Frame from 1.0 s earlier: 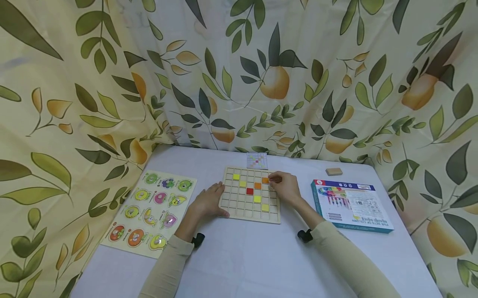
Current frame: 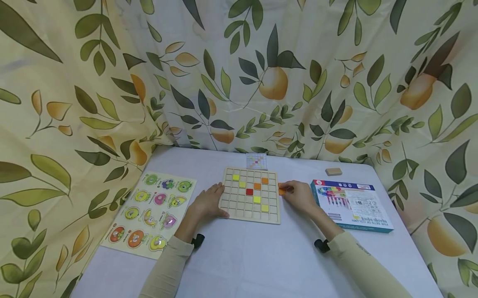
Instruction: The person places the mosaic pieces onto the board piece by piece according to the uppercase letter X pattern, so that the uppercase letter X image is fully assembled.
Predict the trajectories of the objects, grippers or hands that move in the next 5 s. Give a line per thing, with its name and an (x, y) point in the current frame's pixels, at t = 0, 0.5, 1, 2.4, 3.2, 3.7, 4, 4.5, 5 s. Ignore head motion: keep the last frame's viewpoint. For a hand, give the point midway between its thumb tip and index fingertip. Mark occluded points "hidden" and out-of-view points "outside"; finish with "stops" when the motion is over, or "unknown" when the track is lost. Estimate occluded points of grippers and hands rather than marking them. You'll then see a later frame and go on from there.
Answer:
orange square mosaic tile: (282, 191) (284, 193) (283, 191) (251, 193) (241, 197) stops
thin white stick: (287, 188) (290, 188) (291, 186) (258, 188) hidden hidden hidden hidden hidden
right hand: (290, 190) (292, 191) (291, 186) (259, 188) (250, 193) (250, 194) (254, 191) (275, 181) (290, 180)

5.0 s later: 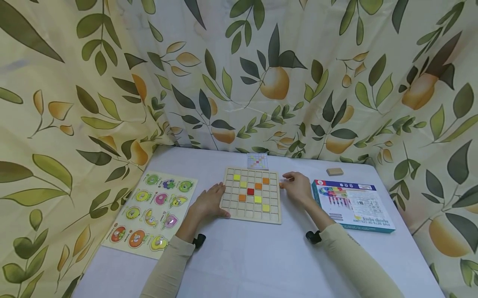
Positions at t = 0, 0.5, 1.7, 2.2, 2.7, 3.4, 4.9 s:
orange square mosaic tile: (282, 185) (283, 185) (276, 187) (263, 189) (252, 193) (239, 200) (234, 204)
thin white stick: hidden (290, 182) (284, 183) (273, 185) (262, 188) (246, 194) hidden
right hand: (291, 180) (293, 182) (286, 182) (273, 185) (263, 189) (248, 195) (247, 199)

